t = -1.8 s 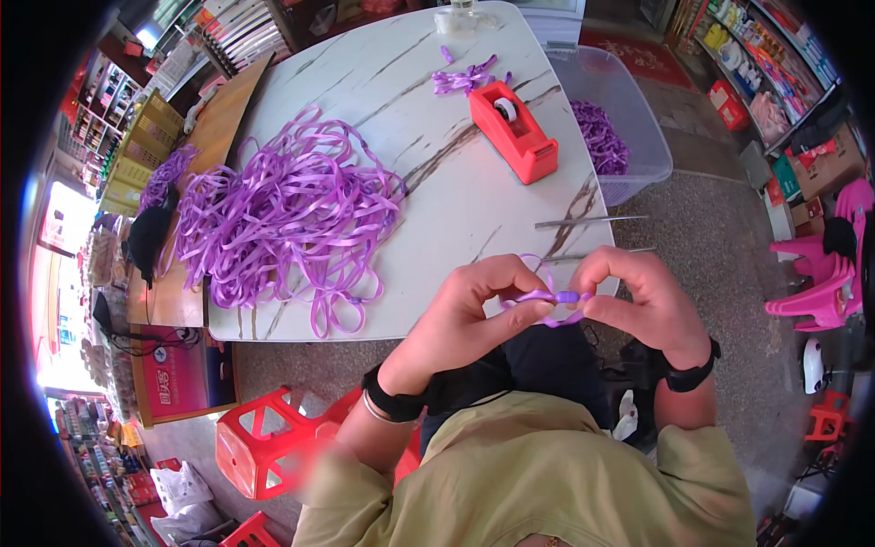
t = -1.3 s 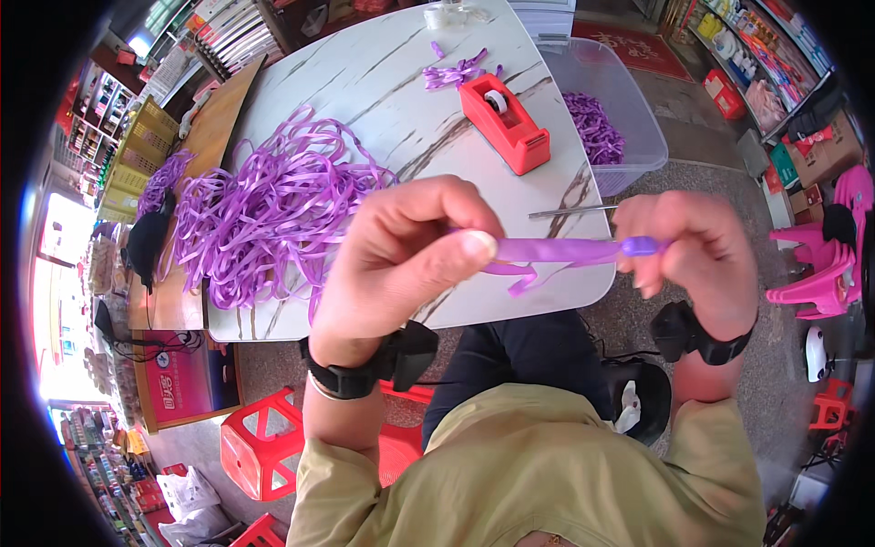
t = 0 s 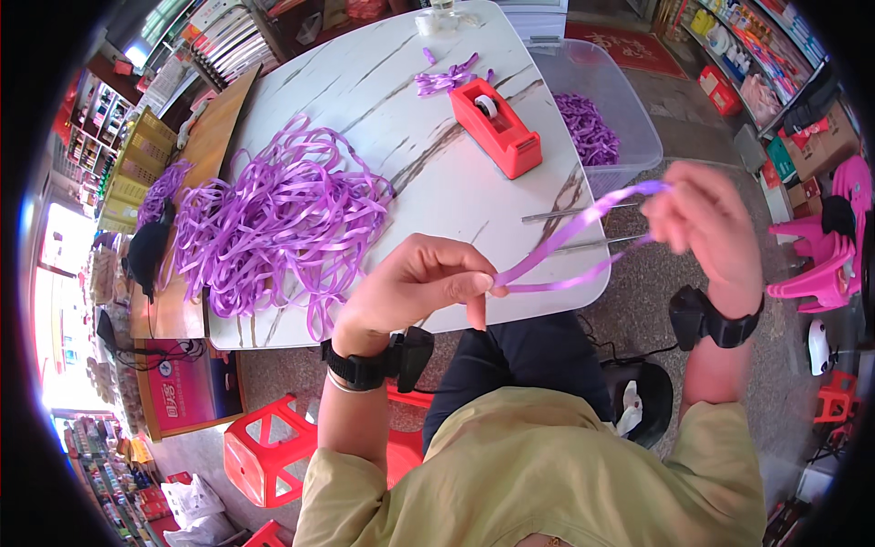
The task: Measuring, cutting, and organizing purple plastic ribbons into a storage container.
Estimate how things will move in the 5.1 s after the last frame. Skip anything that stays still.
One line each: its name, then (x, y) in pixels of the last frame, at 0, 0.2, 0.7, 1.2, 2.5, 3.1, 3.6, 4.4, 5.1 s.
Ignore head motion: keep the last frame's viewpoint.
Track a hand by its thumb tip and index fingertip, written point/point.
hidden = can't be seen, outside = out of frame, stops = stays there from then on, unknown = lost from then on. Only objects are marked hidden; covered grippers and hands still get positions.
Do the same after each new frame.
purple ribbon loop with bead: (574, 230) (563, 253) (503, 214) (426, 216) (488, 258) (486, 271) (494, 273) (510, 268) (504, 256)
left hand: (484, 273)/(492, 285) (490, 218)/(513, 241) (485, 153)/(512, 166) (261, 91)/(294, 83) (387, 323)/(399, 326) (384, 315)/(402, 330) (398, 316)/(421, 317) (412, 329)/(429, 334) (417, 314)/(437, 318)
right hand: (666, 192)/(648, 199) (599, 219)/(581, 187) (514, 268)/(499, 271) (543, 349)/(541, 339) (580, 221)/(576, 177) (591, 209)/(577, 165) (603, 204)/(598, 159) (607, 206)/(606, 158) (581, 233)/(586, 177)

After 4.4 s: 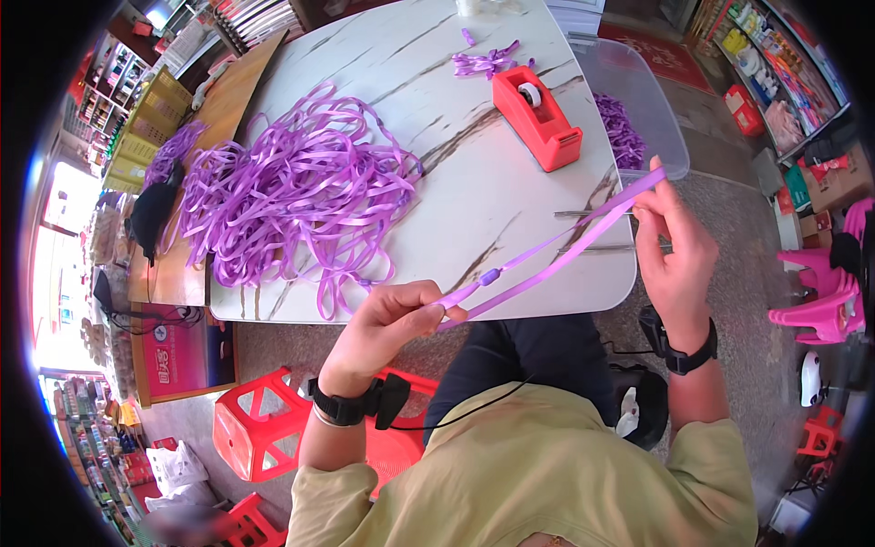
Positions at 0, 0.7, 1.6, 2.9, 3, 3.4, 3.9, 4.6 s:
purple ribbon loop with bead: (550, 264) (542, 251) (527, 274) (483, 274) (482, 274) (495, 276) (535, 340) (518, 312)
left hand: (437, 317)/(454, 323) (443, 301)/(462, 308) (421, 275)/(445, 283) (353, 205)/(386, 191) (356, 206)/(390, 191) (352, 209)/(378, 188) (394, 315)/(442, 331) (363, 252)/(398, 259)
right hand: (648, 212)/(655, 165) (619, 236)/(635, 181) (599, 248)/(611, 191) (604, 330)/(605, 330) (606, 331)/(610, 332) (610, 310)/(610, 305) (637, 286)/(645, 284) (644, 295)/(660, 290)

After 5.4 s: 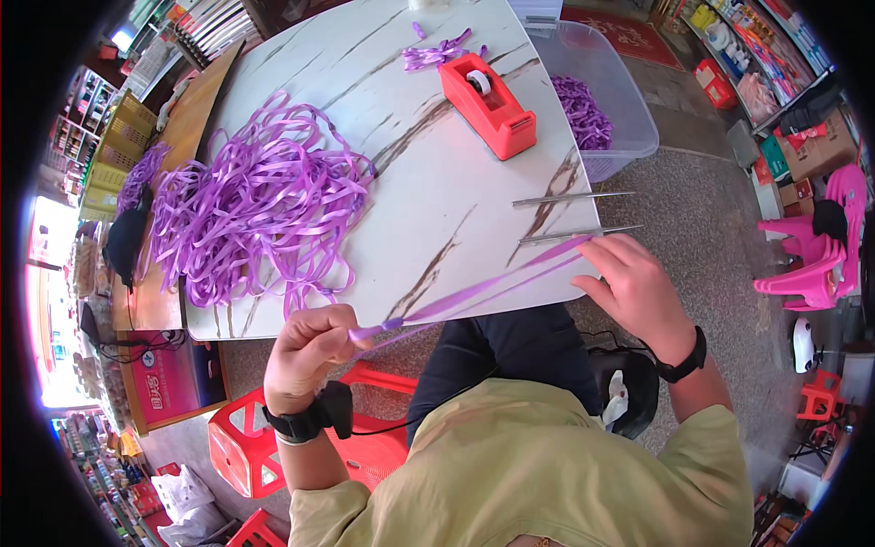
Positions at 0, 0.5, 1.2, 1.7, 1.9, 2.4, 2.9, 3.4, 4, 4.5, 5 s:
purple ribbon loop with bead: (472, 293) (477, 286) (461, 300) (468, 326) (458, 328) (514, 286) (559, 307) (689, 314) (657, 239) (607, 206) (607, 231)
left hand: (344, 328)/(362, 340) (389, 343)/(392, 358) (395, 325)/(425, 346) (427, 323)/(453, 356) (436, 320)/(463, 356) (468, 308)/(470, 290) (547, 323)/(554, 316) (720, 304)/(702, 310) (625, 168)/(621, 168) (605, 193)/(599, 185) (602, 196)/(595, 191)
right hand: (581, 284)/(586, 248) (563, 255)/(571, 206) (487, 304)/(504, 201) (471, 332)/(453, 318) (473, 329)/(461, 318) (495, 288)/(499, 297) (663, 353)/(633, 353) (724, 304)/(721, 323) (660, 204)/(651, 207) (603, 220)/(599, 218) (613, 260)/(604, 261)

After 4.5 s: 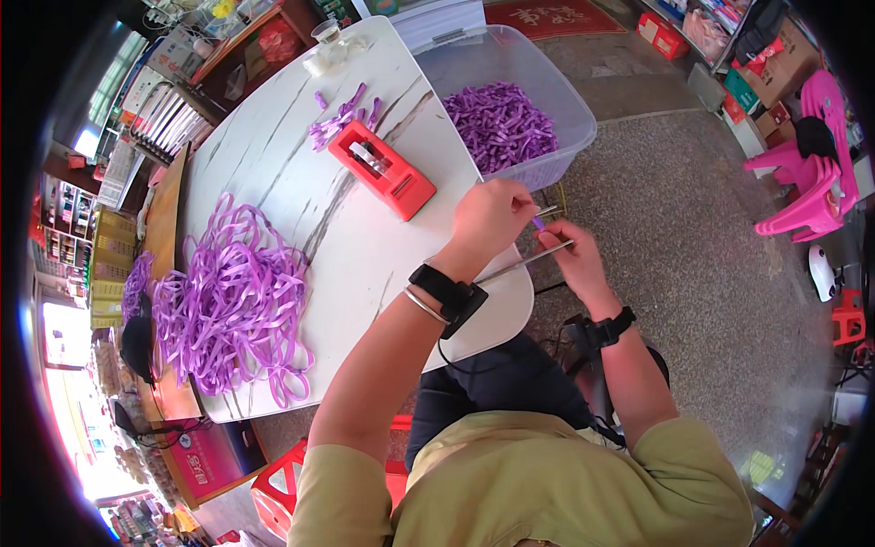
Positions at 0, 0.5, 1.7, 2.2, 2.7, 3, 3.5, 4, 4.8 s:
purple ribbon loop with bead: (540, 224) (546, 251) (570, 316) (575, 318) (610, 284) (542, 148) (516, 173) (545, 240) (561, 279)
left hand: (531, 213)/(525, 205) (532, 216)/(525, 211) (530, 211)/(524, 208) (530, 213)/(523, 210) (531, 213)/(525, 211) (534, 216)/(528, 216) (517, 202)/(515, 203) (535, 217)/(528, 213) (531, 218)/(521, 215)
right hand: (540, 240)/(537, 238) (559, 279)/(552, 282) (592, 430)/(600, 428) (603, 439)/(607, 437) (672, 366)/(660, 343) (533, 30)/(501, 52) (485, 93)/(473, 107) (524, 183)/(526, 198) (584, 345)/(578, 352)

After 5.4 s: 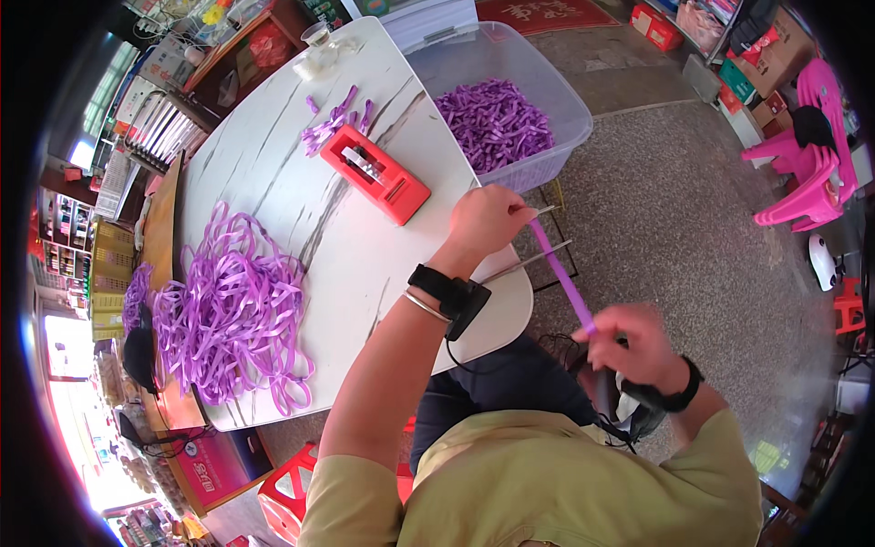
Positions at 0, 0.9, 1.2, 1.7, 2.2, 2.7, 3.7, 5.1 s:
purple ribbon loop with bead: (561, 273) (533, 221) (531, 220) (539, 240) (539, 238) (542, 238) (544, 239) (548, 250)
left hand: (528, 218)/(518, 217) (510, 200)/(509, 192) (516, 205)/(516, 199) (527, 218)/(519, 213) (528, 217)/(518, 214) (529, 228)/(530, 240) (518, 258)/(554, 259) (545, 288)/(559, 260)
right hand: (591, 339)/(580, 336) (514, 166)/(516, 180) (514, 163)/(514, 177) (548, 268)/(538, 274) (549, 263)/(549, 264) (551, 260)/(547, 263) (497, 174)/(492, 172) (433, 188)/(444, 183)

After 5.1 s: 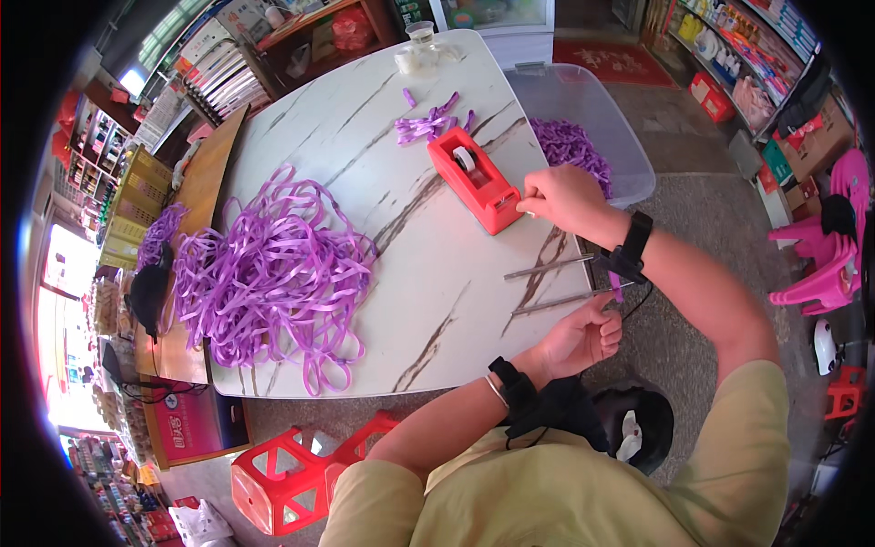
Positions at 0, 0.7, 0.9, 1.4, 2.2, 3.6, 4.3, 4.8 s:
right hand: (525, 207)/(535, 205) (610, 270)/(621, 270) (612, 275)/(620, 272) (615, 271)/(633, 258) (588, 278)/(573, 269) (633, 250)/(623, 264) (622, 261)/(621, 267) (625, 262)/(626, 270)

